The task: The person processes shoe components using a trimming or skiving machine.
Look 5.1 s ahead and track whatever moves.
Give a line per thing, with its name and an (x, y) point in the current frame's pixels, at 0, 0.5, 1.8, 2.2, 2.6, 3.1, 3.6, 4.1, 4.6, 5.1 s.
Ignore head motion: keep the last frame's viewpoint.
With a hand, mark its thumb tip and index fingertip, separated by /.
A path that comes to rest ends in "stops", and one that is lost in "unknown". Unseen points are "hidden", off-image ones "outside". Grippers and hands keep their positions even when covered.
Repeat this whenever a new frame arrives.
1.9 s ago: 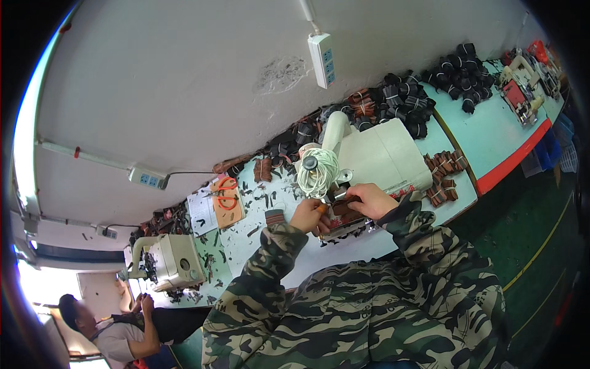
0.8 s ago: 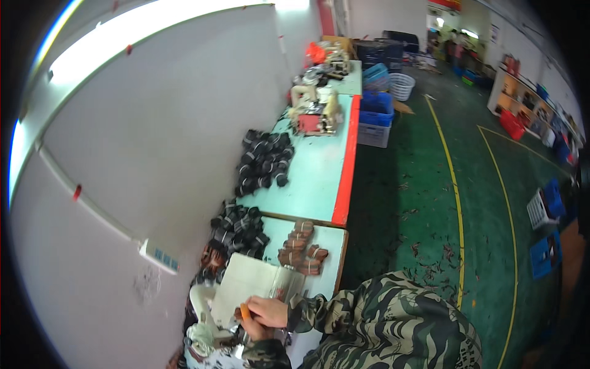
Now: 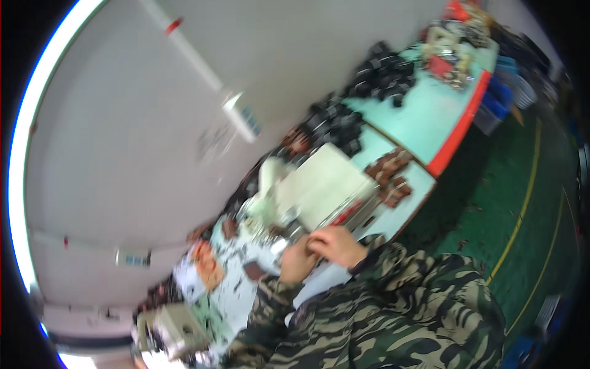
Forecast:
bunch of brown leather pieces: (313, 244) (301, 264) (287, 263) (296, 266) (286, 266) (290, 262) (290, 264) (290, 259) stops
left hand: (318, 252)/(314, 237) (285, 259)/(302, 253) (275, 256)/(288, 260) (284, 260)/(298, 265) (274, 259)/(285, 265) (278, 253)/(289, 256) stops
right hand: (312, 245)/(310, 239) (301, 257)/(302, 257) (311, 218)/(313, 213) (300, 257)/(304, 257) (306, 244)/(307, 240) (309, 242)/(307, 239) (304, 243)/(301, 237) (306, 244)/(304, 239) (304, 244)/(301, 237) (309, 246)/(306, 239)

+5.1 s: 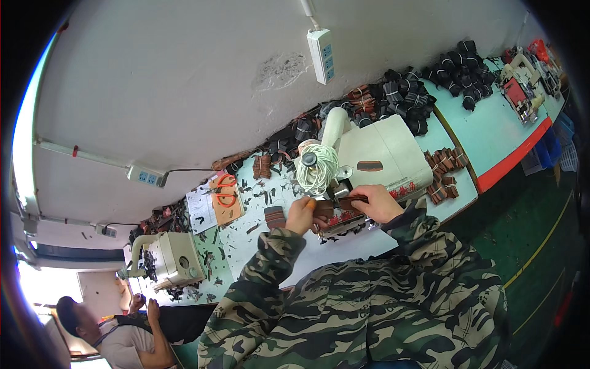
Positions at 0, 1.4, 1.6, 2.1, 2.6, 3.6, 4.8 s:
bunch of brown leather pieces: (327, 209) (365, 175) (365, 177) (370, 176) (363, 180) (385, 154) hidden
left hand: (314, 201)/(323, 206) (310, 209)/(316, 217) (309, 209)/(314, 216) (324, 206)/(327, 215) (307, 209)/(311, 210) (279, 232)/(271, 214) (284, 246)/(287, 241)
right hand: (352, 205)/(350, 197) (368, 189)/(371, 180) (369, 187)/(371, 177) (347, 206)/(350, 202) (367, 195)/(367, 182) (380, 210)/(382, 201) (289, 245)/(291, 247)

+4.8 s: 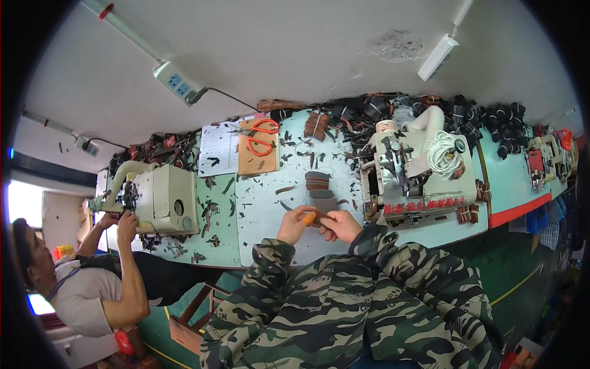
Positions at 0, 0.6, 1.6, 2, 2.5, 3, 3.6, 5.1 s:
left hand: (314, 219)/(318, 214) (303, 209)/(306, 205) (296, 207)/(304, 210) (308, 204)/(312, 207) (306, 205)/(313, 210) (296, 205)/(300, 202) (301, 201)/(305, 201) (304, 212)/(305, 213)
right hand: (321, 220)/(319, 222) (328, 204)/(326, 205) (324, 200)/(323, 190) (313, 213)/(316, 212) (318, 207)/(315, 204) (324, 190)/(326, 180) (316, 201)/(321, 200) (325, 191)/(328, 184)

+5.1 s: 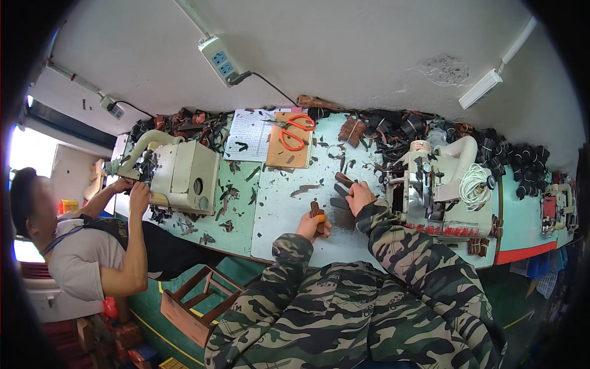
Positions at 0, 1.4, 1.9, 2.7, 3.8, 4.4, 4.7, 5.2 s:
stack of grey and brown leather pieces: (342, 187) (325, 211) (330, 218) (314, 225) (443, 216) (451, 202) (464, 209) hidden
left hand: (323, 214)/(324, 215) (321, 203)/(326, 208) (334, 214)/(336, 214) (316, 216)/(322, 222) (448, 223)/(448, 211) (443, 214)/(442, 178) (448, 206)/(439, 188) (330, 205)/(327, 199)
right hand: (347, 197)/(351, 191) (335, 219)/(333, 220) (342, 216)/(343, 209) (333, 229)/(334, 227) (447, 232)/(442, 222) (448, 214)/(458, 200) (457, 217)/(467, 206) (451, 198)/(454, 195)

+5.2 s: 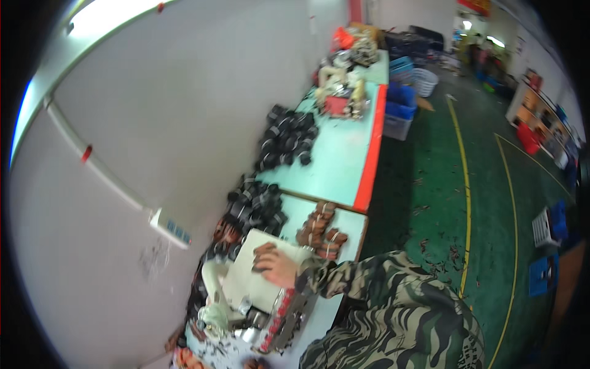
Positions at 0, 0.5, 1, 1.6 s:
left hand: (255, 365)/(251, 363) (244, 349)/(242, 353) (254, 350)/(246, 342) (277, 353)/(266, 351)
right hand: (265, 279)/(263, 276) (261, 274)/(252, 269) (263, 345)/(259, 338) (267, 353)/(260, 343)

